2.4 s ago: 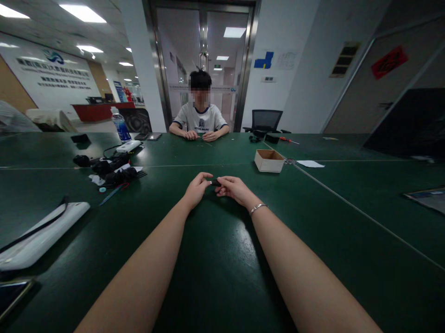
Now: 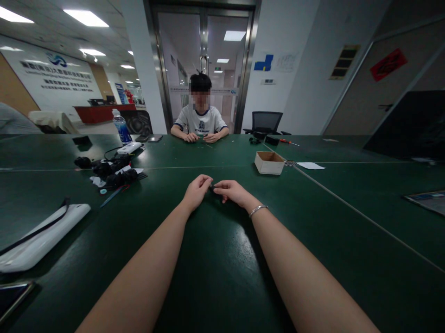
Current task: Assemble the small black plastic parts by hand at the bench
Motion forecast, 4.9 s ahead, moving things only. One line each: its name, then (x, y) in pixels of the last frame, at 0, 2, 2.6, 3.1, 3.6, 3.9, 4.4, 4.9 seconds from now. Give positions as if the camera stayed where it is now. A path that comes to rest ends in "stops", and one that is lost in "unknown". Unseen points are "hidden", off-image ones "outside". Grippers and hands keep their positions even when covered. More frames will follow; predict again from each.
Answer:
small black plastic part with metal screw: (213, 189) hidden (167, 244) (225, 174) (217, 179) stops

